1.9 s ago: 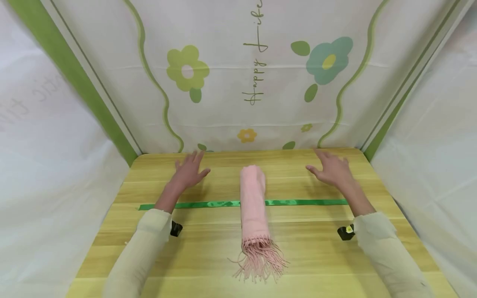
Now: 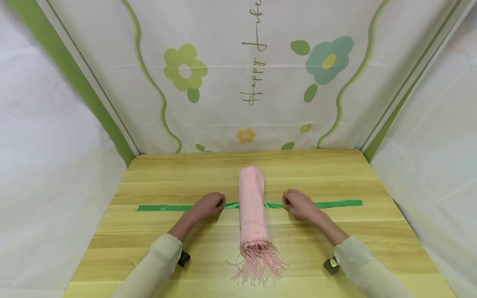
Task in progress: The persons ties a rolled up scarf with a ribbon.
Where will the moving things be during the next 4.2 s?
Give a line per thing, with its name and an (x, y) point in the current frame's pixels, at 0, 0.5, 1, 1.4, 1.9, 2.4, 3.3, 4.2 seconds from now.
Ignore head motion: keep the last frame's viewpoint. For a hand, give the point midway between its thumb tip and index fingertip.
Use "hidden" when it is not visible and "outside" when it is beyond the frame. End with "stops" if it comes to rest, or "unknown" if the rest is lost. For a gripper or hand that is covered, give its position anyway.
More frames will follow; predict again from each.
green satin ribbon: (269, 204) (269, 204) (268, 203) (268, 202) (266, 199) (265, 195) (261, 188) (257, 190)
left hand: (223, 208) (224, 207) (223, 204) (225, 198) (226, 194) (230, 189) (240, 183) (249, 184)
right hand: (285, 208) (282, 208) (284, 206) (282, 201) (279, 191) (271, 188) (261, 179) (255, 178)

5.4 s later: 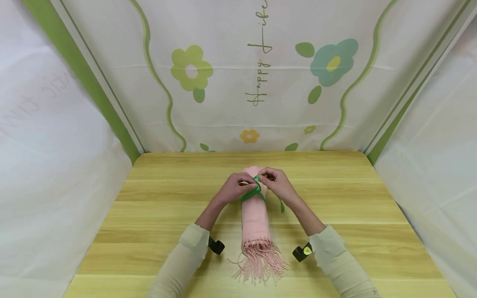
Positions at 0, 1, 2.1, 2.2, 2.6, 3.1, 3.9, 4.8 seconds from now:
left hand: (258, 187) (259, 184) (254, 181) (252, 180) (245, 174) (238, 172) (225, 179) (218, 181)
right hand: (258, 178) (258, 190) (273, 179) (274, 178) (280, 175) (284, 174) (292, 177) (307, 177)

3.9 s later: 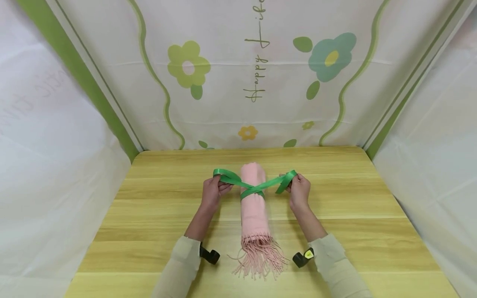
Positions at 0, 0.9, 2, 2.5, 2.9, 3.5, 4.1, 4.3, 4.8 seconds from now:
left hand: (224, 176) (217, 178) (201, 182) (199, 182) (202, 181) (229, 181) (234, 182) stops
right hand: (291, 174) (306, 173) (312, 180) (313, 182) (307, 177) (284, 179) (273, 181) (273, 178) (273, 184)

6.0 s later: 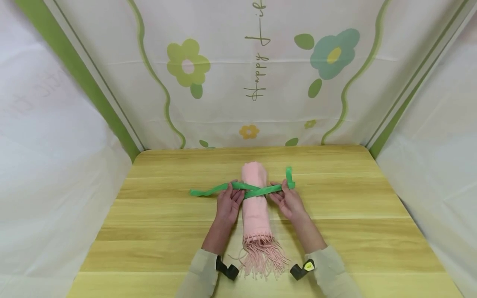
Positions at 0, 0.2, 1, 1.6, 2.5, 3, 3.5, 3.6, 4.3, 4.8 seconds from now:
left hand: (233, 183) (232, 181) (234, 180) (231, 183) (230, 186) (232, 183) (237, 182) (237, 182) (243, 183) (248, 183)
right hand: (280, 181) (280, 180) (277, 178) (280, 180) (281, 182) (283, 180) (281, 176) (281, 175) (280, 172) (273, 171)

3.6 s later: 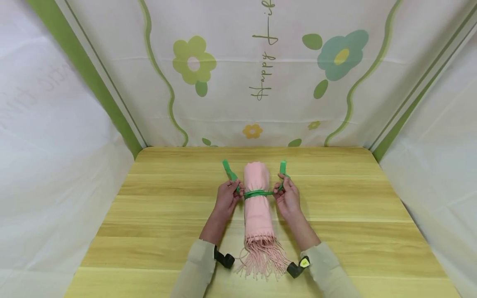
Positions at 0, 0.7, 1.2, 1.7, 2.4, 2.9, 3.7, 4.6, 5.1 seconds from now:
green satin ribbon: (257, 193) (257, 193) (258, 192) (259, 193) (259, 192) (258, 181) stops
left hand: (240, 182) (246, 182) (252, 183) (254, 181) (258, 186) (259, 189) (258, 190) (255, 190) (254, 189)
right hand: (284, 176) (284, 173) (277, 172) (273, 173) (264, 176) (260, 178) (257, 180) (259, 178) (263, 181)

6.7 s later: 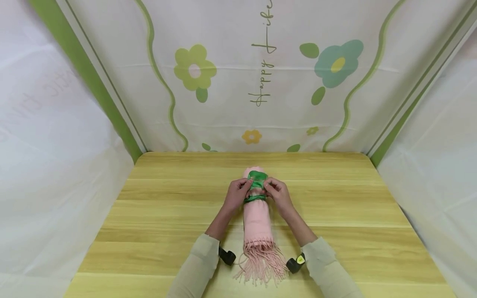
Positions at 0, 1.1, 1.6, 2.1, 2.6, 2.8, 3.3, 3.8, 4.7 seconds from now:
right hand: (263, 186) (262, 190) (257, 185) (259, 182) (265, 183) (266, 181) (266, 181) (266, 181) (272, 182)

